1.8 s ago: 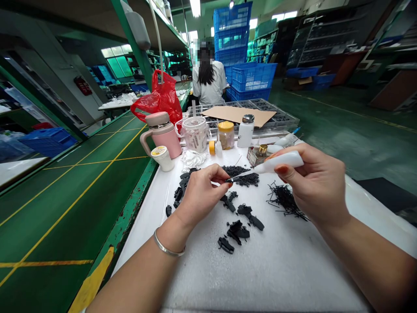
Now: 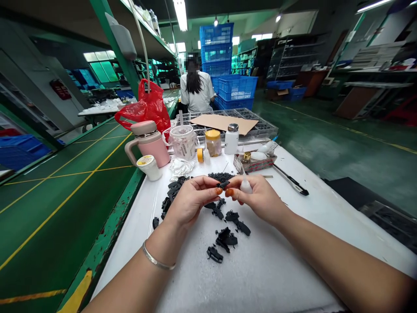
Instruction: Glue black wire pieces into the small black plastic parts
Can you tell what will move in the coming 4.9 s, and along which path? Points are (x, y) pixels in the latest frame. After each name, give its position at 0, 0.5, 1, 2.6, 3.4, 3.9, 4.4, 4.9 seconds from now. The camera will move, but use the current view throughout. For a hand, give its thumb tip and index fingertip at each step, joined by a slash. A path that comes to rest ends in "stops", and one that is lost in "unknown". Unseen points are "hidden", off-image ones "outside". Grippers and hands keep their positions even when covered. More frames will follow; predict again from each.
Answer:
white glue bottle: (246, 187) (246, 197) (259, 181) (260, 177) (255, 194) (255, 197) (257, 204) (252, 209)
small black plastic part: (223, 185) (227, 197) (244, 181) (237, 185) (228, 205) (228, 208) (233, 207) (227, 206)
left hand: (224, 190)/(218, 185) (228, 198)/(225, 193) (215, 181)/(210, 178) (218, 188)/(212, 180) (222, 194)/(217, 193) (225, 197)/(219, 199) (228, 195)/(221, 200) (222, 194)/(219, 195)
right hand: (225, 191)/(223, 191) (229, 190)/(229, 198) (242, 177)/(246, 180) (239, 184)/(239, 190) (231, 200)/(234, 210) (234, 205)/(241, 216) (237, 202)/(244, 212) (236, 205)/(240, 214)

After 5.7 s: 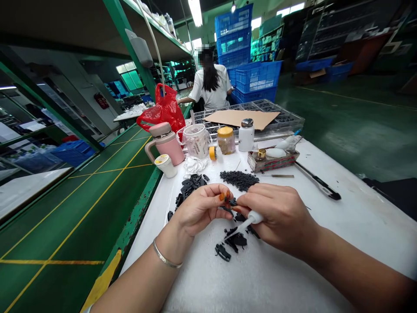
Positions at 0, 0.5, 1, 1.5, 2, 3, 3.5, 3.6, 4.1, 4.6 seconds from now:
white glue bottle: (253, 217) (252, 218) (251, 217) (243, 219) (277, 183) (270, 178) (264, 201) (262, 204) (259, 214) (254, 217)
small black plastic part: (229, 204) (230, 205) (231, 204) (225, 228) (218, 236) stops
small black plastic part: hidden hidden hidden hidden (198, 202) (221, 192) (229, 199) stops
thin black wire piece: hidden hidden hidden hidden (270, 197) (246, 191) (234, 202) (234, 202) (232, 205) (229, 205)
left hand: (229, 200)/(229, 199) (229, 198)/(229, 199) (232, 204)/(229, 201) (190, 168)/(187, 167) (198, 206)/(202, 205) (221, 196)/(223, 183) (230, 202)/(232, 191) stops
right hand: (246, 208)/(242, 211) (246, 207)/(243, 212) (246, 206)/(247, 214) (236, 223)/(240, 225) (271, 189)/(273, 194) (253, 188)/(251, 189) (240, 199)/(240, 203) (240, 200)/(238, 204) (238, 203)/(238, 208) (239, 202)/(237, 210)

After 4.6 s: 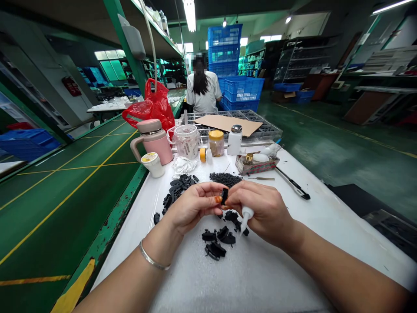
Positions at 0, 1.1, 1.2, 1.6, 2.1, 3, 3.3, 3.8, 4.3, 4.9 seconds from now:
white glue bottle: (247, 214) (252, 174) (254, 173) (264, 171) (266, 173) (266, 174) (265, 174) (268, 172) (248, 179) (242, 196)
left hand: (224, 200)/(227, 188) (224, 196)/(223, 188) (224, 195)/(222, 187) (223, 197)/(217, 181) (221, 197)/(218, 182) (220, 197)/(218, 183) (220, 198)/(218, 184) (220, 197)/(218, 183) (223, 195)/(216, 171) (224, 196)/(220, 168)
right hand: (234, 200)/(231, 208) (247, 173)/(242, 157) unknown

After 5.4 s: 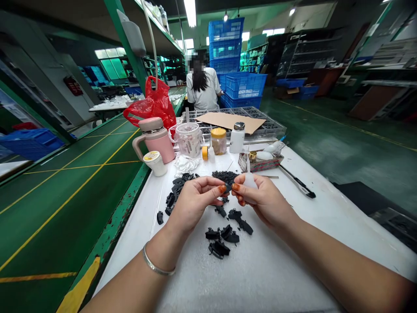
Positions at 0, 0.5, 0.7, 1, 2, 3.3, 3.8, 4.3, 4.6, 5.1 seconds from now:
white glue bottle: (250, 183) (254, 181) (264, 173) (261, 173) (264, 173) (264, 184) stops
small black plastic part: (227, 189) (233, 186) (242, 183) (243, 184) (245, 183) (240, 189) stops
left hand: (227, 186)/(226, 186) (226, 188)/(226, 186) (217, 181)/(214, 179) (211, 176)/(207, 174) (211, 179)/(215, 180) (222, 180)/(214, 179) (223, 185)/(216, 184) (221, 185)/(217, 182) (223, 185)/(216, 183) (216, 183)/(209, 183)
right hand: (233, 185)/(234, 187) (235, 181)/(241, 190) (244, 175)/(250, 183) (247, 174)/(258, 184) (249, 173)/(256, 184) (244, 184)/(253, 196) (241, 187)/(250, 198) stops

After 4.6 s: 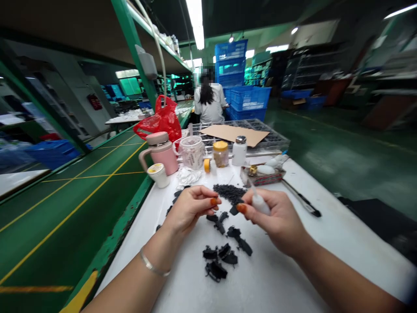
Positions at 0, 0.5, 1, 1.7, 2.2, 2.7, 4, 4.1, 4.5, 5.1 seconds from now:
white glue bottle: (260, 203) (257, 204) (258, 216) (251, 222) (256, 217) (255, 218) (251, 218) stops
small black plastic part: (235, 209) (233, 209) (228, 225) (226, 231) (227, 224) stops
left hand: (218, 201)/(212, 198) (211, 199)/(205, 198) (217, 210)/(211, 211) (223, 216)/(217, 219) (218, 208)/(211, 208) (220, 208)/(214, 208) (224, 210)/(216, 213) (225, 210)/(216, 214) (225, 210)/(217, 214) (225, 210)/(220, 214)
right hand: (236, 204)/(245, 214) (236, 205)/(246, 216) (234, 218)/(245, 230) (230, 230)/(253, 240) (231, 225)/(243, 233) (231, 226)/(244, 233) (233, 226)/(246, 237) (233, 226)/(246, 237) (232, 225)/(246, 236) (229, 224)/(244, 233)

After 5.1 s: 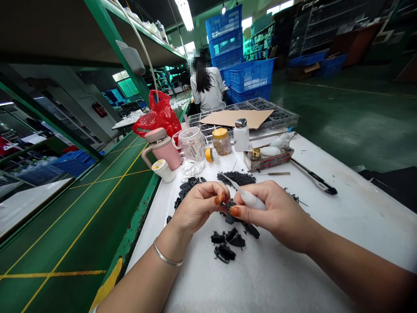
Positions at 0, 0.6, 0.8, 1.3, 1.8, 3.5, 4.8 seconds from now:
white glue bottle: (251, 201) (250, 202) (249, 196) (251, 235) (269, 183) (251, 182) (259, 196)
small black plastic part: (230, 211) (229, 211) (228, 208) (248, 246) (252, 247) stops
small black plastic part: hidden hidden hidden hidden (196, 187) (204, 185) (221, 197)
left hand: (226, 198)/(222, 202) (226, 198)/(223, 200) (225, 193)/(223, 191) (178, 166)/(176, 167) (199, 186)/(202, 182) (209, 183)/(207, 171) (221, 199)/(223, 194)
right hand: (229, 211)/(246, 219) (230, 209)/(243, 219) (230, 203)/(241, 211) (254, 259)/(263, 246) (260, 195)/(268, 197) (233, 196)/(242, 190) (236, 198)/(238, 202)

